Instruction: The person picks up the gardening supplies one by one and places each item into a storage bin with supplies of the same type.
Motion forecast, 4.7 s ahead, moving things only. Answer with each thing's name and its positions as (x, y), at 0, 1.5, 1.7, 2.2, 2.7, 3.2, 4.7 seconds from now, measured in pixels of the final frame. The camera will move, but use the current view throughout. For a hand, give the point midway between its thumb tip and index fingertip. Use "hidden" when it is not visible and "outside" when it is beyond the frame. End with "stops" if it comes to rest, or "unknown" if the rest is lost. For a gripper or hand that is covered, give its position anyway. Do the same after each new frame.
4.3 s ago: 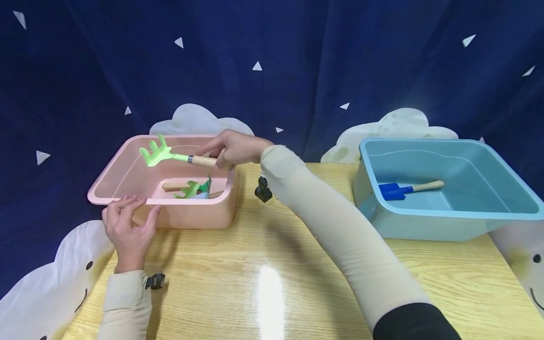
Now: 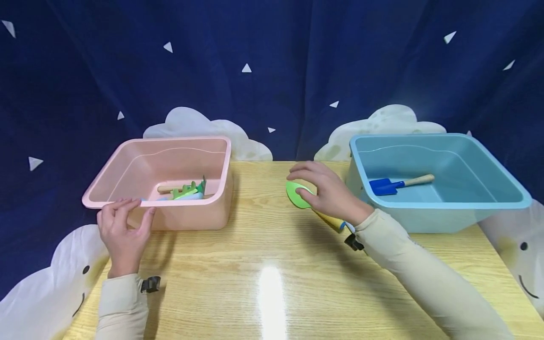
left hand: (148, 204) (245, 187) (273, 194) (322, 206) (328, 211) (330, 214) (332, 209)
right hand: (294, 184) (446, 201) (459, 204) (468, 209) stops

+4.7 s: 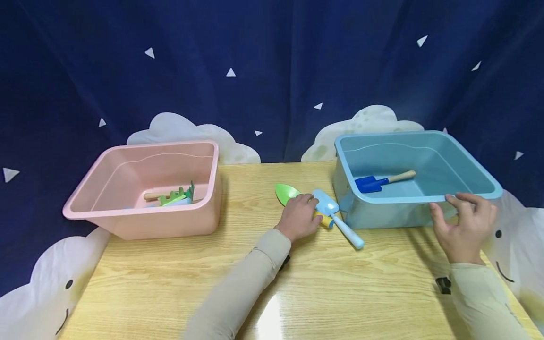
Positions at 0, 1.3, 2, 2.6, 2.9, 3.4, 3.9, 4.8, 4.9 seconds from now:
green trowel with yellow handle: (300, 205) (293, 207) (285, 209) (281, 207) (282, 207) (284, 208) stops
left hand: (320, 208) (311, 231) (284, 231) (273, 216) (274, 218) stops

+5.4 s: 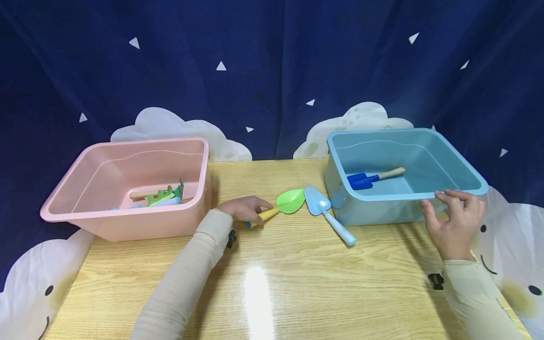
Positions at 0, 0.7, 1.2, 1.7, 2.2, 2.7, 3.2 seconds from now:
green trowel with yellow handle: (278, 209) (279, 209) (277, 200) (285, 185) (296, 177) (323, 161) (356, 151)
left hand: (270, 216) (270, 217) (267, 208) (275, 196) (282, 188) (305, 174) (336, 164)

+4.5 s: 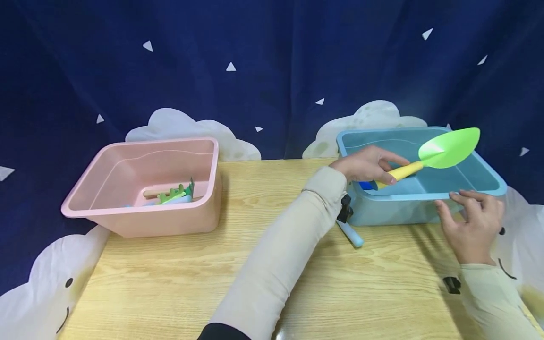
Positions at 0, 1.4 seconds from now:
green trowel with yellow handle: (423, 162) (434, 160)
left hand: (403, 174) (414, 169)

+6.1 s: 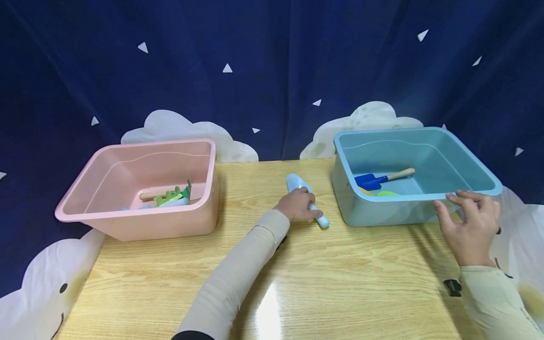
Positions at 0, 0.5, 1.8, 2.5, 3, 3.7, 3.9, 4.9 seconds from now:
light blue trowel: (307, 200) (299, 200) (300, 200) (301, 201) (302, 204) (304, 209) (304, 210) (304, 182)
left hand: (319, 209) (305, 207) (297, 209) (295, 207) (295, 212) (295, 214) (294, 214) (294, 192)

